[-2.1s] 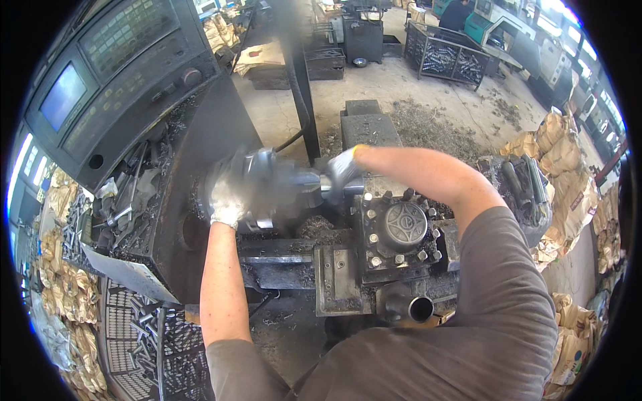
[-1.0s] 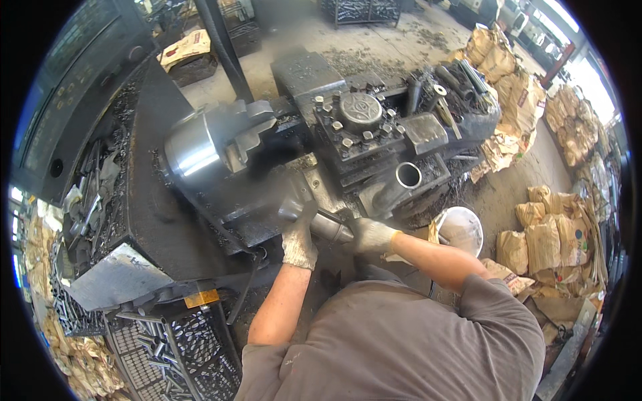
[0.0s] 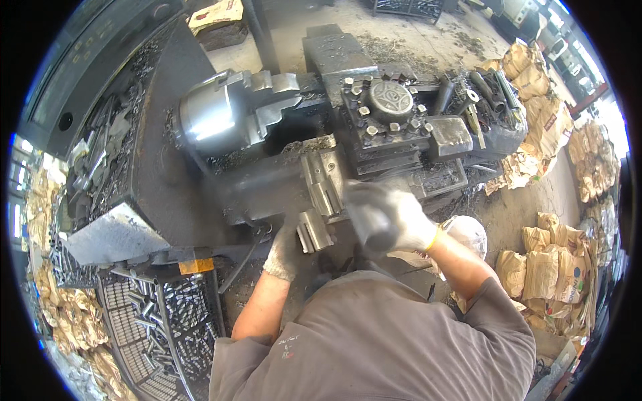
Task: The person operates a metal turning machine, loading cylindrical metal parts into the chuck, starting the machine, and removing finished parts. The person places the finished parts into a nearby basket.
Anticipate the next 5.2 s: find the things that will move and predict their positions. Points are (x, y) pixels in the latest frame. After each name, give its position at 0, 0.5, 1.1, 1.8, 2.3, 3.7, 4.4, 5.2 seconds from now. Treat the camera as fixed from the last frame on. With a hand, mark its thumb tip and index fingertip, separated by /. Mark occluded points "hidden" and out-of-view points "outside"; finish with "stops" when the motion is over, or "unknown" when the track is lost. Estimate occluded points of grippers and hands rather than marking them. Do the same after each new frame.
flared steel tube: (371, 219) (270, 210) (322, 82) (295, 89) (302, 84) hidden hidden hidden
steel half sleeve: (325, 185) (306, 179) (327, 81) hidden hidden hidden hidden hidden
steel half sleeve: (314, 232) (265, 216) (329, 90) hidden hidden hidden hidden hidden
left hand: (284, 203)/(316, 204) (229, 194)/(263, 181) (240, 245)/(243, 236) (197, 282)/(208, 286) (166, 179)/(146, 163) (492, 365)/(497, 356) outside (187, 388)/(189, 388)
right hand: (364, 222)/(357, 197) (304, 196)/(312, 183) (349, 87)/(337, 73) (316, 101)/(298, 82) (421, 143)/(409, 126) outside (255, 394)/(252, 391) (142, 298)/(145, 286)

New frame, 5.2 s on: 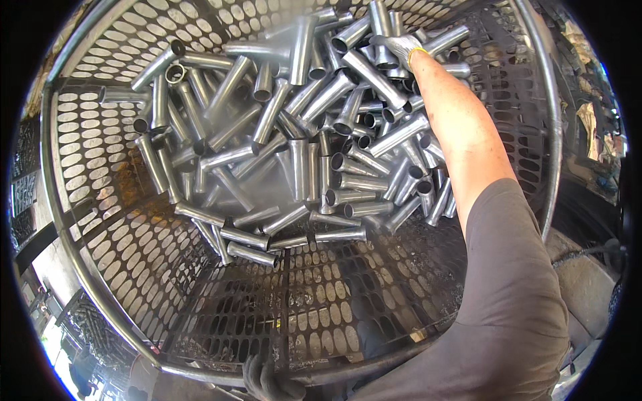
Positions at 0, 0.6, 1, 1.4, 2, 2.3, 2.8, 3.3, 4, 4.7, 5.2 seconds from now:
flared steel tube: hidden hidden (367, 118) outside outside outside outside stops
flared steel tube: hidden hidden (387, 100) outside outside outside stops
left hand: (282, 373)/(270, 360) (289, 374)/(278, 363) (280, 360)/(274, 353) outside outside outside outside outside outside outside outside
right hand: (369, 40)/(387, 43) (356, 73)/(371, 72) (371, 147)/(364, 150) outside outside outside outside outside outside outside outside

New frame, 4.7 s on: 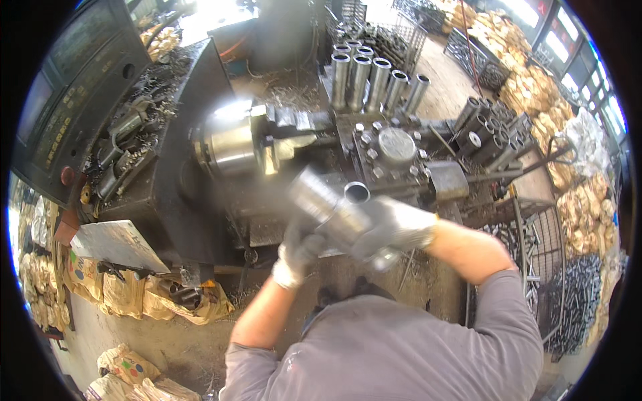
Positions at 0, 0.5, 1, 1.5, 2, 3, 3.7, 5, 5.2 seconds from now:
flared steel tube: (343, 219) (350, 252) (410, 218) (410, 219) (410, 219) (410, 219) (410, 219) (325, 341) outside
flared steel tube: (355, 195) (355, 195) (352, 197) (278, 260) (336, 204) (328, 130) (318, 125) hidden hidden
steel half sleeve: (341, 216) (323, 208) (325, 222) (327, 236) (350, 224) (321, 132) hidden hidden hidden
steel half sleeve: (333, 231) (315, 262) (291, 265) (265, 267) (337, 238) (323, 139) hidden hidden hidden
left hand: (310, 222)/(315, 192) (295, 242)/(311, 237) (362, 206)/(342, 179) (233, 242)/(267, 230) (299, 190)/(306, 194) (194, 300)/(206, 300) (153, 268)/(134, 264) (333, 386)/(327, 385) outside
right hand: (353, 253)/(347, 239) (354, 283)/(348, 270) (396, 243)/(399, 224) (332, 245)/(335, 239) (345, 257)/(340, 213) (353, 144)/(352, 136) (422, 128)/(421, 114) (322, 327)/(323, 323) outside

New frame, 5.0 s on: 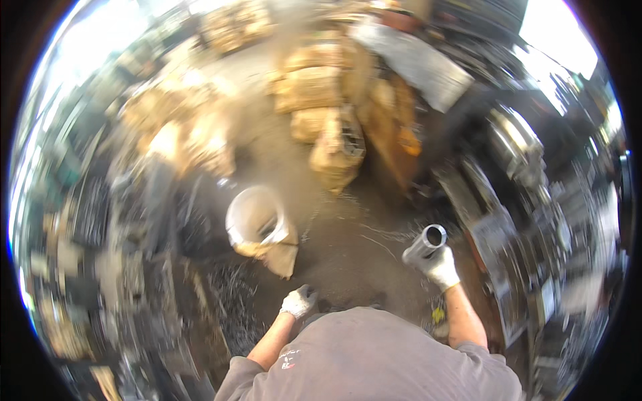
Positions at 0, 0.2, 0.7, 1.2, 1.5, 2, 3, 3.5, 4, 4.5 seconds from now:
flared steel tube: hidden hidden (123, 368) (123, 368) (123, 368) (123, 368) (87, 328) (128, 395) (166, 367) (231, 245)
flared steel tube: (425, 246) (292, 272) (155, 331) (136, 332) stops
steel half sleeve: hidden hidden hidden hidden hidden hidden (100, 319) (148, 377) (178, 359) (185, 364)
steel half sleeve: hidden hidden hidden hidden hidden hidden hidden (160, 381) (197, 361) (198, 389)
left hand: (316, 294)/(311, 289) (264, 324)/(262, 323) outside outside outside outside outside (147, 381)/(138, 367) (181, 369)/(187, 363) (183, 395)/(183, 378)
right hand: (416, 249)/(417, 249) (302, 282)/(303, 268) (179, 335)/(169, 326) (148, 308)/(144, 309) (130, 353)/(127, 352) (107, 302)/(108, 296) (109, 324)/(99, 317) (157, 379)/(161, 378) (199, 360)/(196, 355) (241, 243)/(249, 237)

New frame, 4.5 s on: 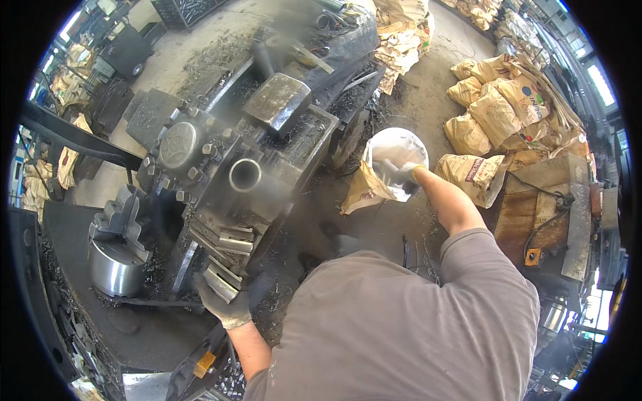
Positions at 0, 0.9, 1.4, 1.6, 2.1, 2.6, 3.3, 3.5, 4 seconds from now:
flared steel tube: (251, 183) (204, 294) (108, 237) (136, 170) (147, 182) (123, 209) (123, 209) (123, 209) hidden
steel half sleeve: (229, 241) (220, 235) (124, 213) (144, 159) (149, 182) hidden hidden hidden hidden
steel half sleeve: (222, 282) (214, 294) (134, 226) (150, 162) (156, 187) hidden hidden hidden hidden
left hand: (194, 275)/(210, 255) (184, 288)/(201, 270) (170, 296)/(165, 278) (213, 315)/(211, 305) (232, 375)/(234, 367) (223, 374)/(225, 373) (50, 285)/(34, 287) (77, 283)/(58, 288) (312, 350)/(308, 355)
right hand: (390, 176)/(396, 177) (226, 245)/(220, 231) (147, 216)/(113, 199) (154, 142)/(139, 142) (171, 175)/(166, 162) (136, 189)/(122, 178) (265, 252)/(247, 243) (272, 261)/(254, 258) (286, 289)/(278, 291)

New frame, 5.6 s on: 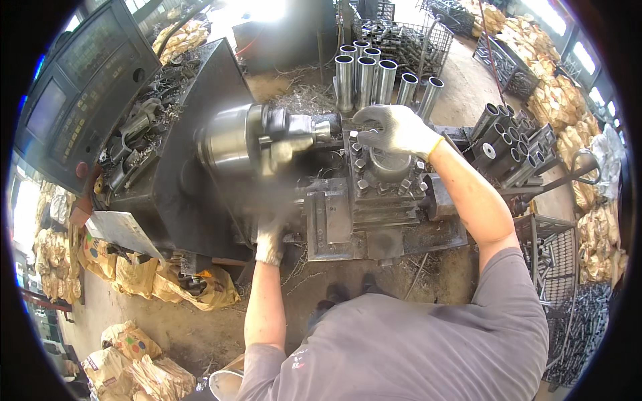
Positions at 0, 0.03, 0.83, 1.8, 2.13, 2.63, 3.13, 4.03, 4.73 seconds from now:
flared steel tube: (321, 127) (321, 127) (321, 127) (321, 127) (321, 127) (322, 126) (323, 126) (310, 137) (303, 241)
flared steel tube: (384, 82) (384, 82) (384, 82) (384, 82) (384, 82) (384, 82) (388, 83) (312, 219) (330, 202)
left hand: (284, 213)/(273, 203) (289, 210)/(282, 198) (313, 242)/(307, 244) (252, 152)/(242, 116) (249, 139)/(251, 106) (250, 133)/(240, 102) (300, 125)/(281, 86) (333, 219)/(322, 204) (315, 243)/(320, 231)
right hand: (365, 138)/(362, 123) (363, 138)/(361, 124) (381, 119)/(380, 113) (366, 129)/(357, 122) (369, 146)/(359, 139) (330, 148)/(334, 144) (385, 84)/(387, 76) (325, 154)/(331, 150) (328, 269)/(333, 226)

